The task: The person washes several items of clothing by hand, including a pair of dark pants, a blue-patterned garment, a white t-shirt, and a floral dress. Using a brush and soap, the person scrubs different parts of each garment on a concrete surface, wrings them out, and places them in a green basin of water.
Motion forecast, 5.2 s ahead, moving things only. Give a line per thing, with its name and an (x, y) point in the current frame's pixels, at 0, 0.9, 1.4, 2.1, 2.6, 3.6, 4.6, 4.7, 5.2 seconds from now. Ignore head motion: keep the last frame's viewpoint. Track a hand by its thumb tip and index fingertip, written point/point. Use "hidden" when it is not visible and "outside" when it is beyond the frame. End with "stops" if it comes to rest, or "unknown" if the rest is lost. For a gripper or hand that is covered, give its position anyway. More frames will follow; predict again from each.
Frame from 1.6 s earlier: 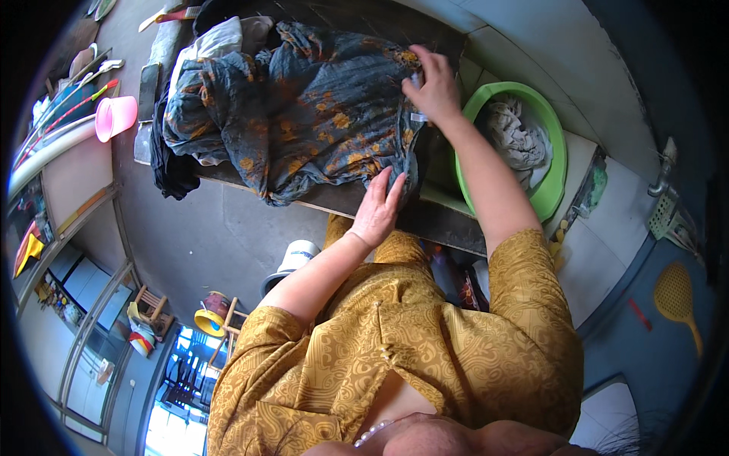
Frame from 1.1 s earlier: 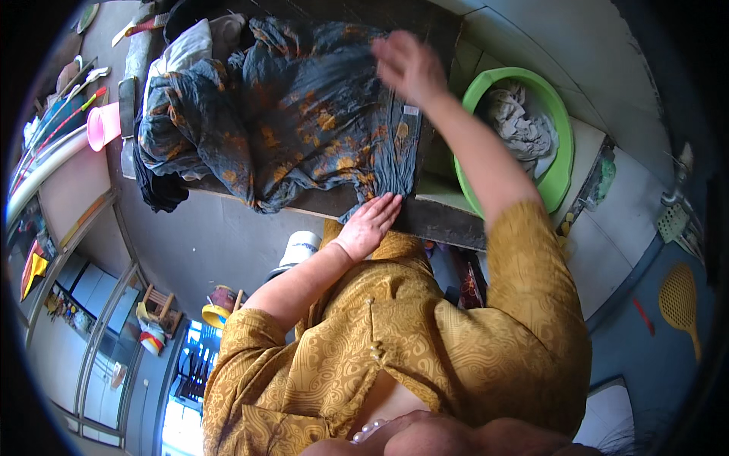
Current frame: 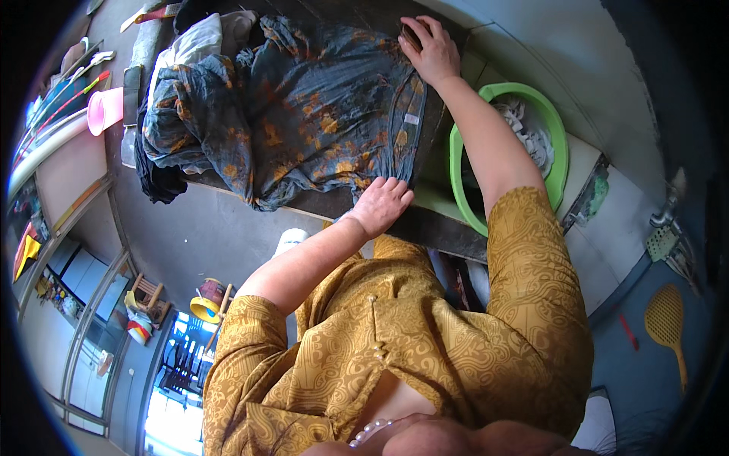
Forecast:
blue garment with orange floral print: (298, 116) (290, 116) (285, 115) hidden hidden hidden (347, 127) (368, 115) (359, 118)
wooden scrub brush with pale bristles: (411, 39) (404, 56) (400, 66) hidden (406, 262) (382, 213) (405, 141) (298, 165) hidden
left hand: (395, 209)/(407, 195) (354, 225)/(361, 203) (373, 190)/(372, 151) unknown
right hand: (403, 39)/(406, 21) (366, 138)/(357, 120) (382, 47)/(408, 15) unknown

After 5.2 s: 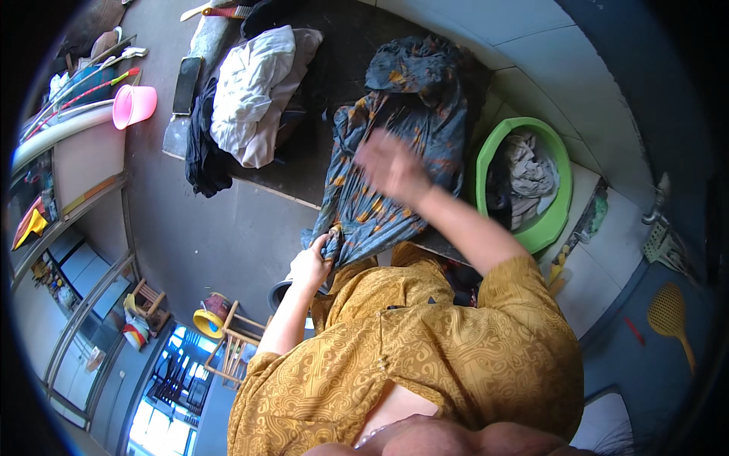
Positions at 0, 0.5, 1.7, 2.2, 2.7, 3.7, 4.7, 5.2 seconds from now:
blue garment with orange floral print: (399, 142) (403, 134) (376, 148) (384, 132) (371, 151) (359, 151) (386, 142) (370, 143)
wooden scrub brush with pale bristles: hidden hidden (451, 125) (538, 121) (519, 102) (479, 66) (462, 92) (455, 102)
left hand: (330, 257)/(327, 235) (335, 232)/(332, 213) (266, 264)/(265, 257) (241, 278)/(237, 274) (274, 271)/(270, 268) (236, 277)/(230, 263) (255, 269)/(253, 257) (271, 225)/(268, 219)
right hand: (373, 178)/(366, 162) (371, 181)/(359, 164) (432, 99)/(443, 97) (546, 81)/(545, 78) (393, 116)/(390, 106) (468, 37)/(482, 27) (335, 182)/(324, 172) (459, 111)/(439, 78)

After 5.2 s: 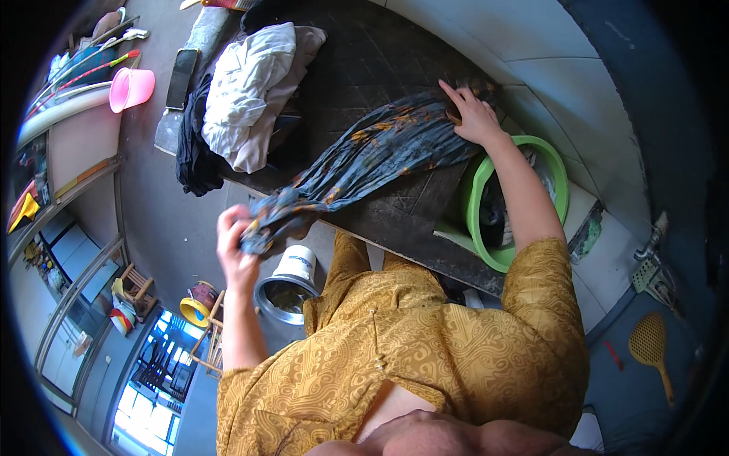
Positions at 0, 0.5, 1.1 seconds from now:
blue garment with orange floral print: (364, 154) (392, 122) (383, 136)
wooden scrub brush with pale bristles: (457, 113) (507, 113) (463, 65)
left hand: (259, 234)/(255, 228) (315, 216)/(319, 203) (335, 223)/(333, 218)
right hand: (460, 123)/(443, 86) (501, 111)/(504, 91) (451, 64)/(460, 55)

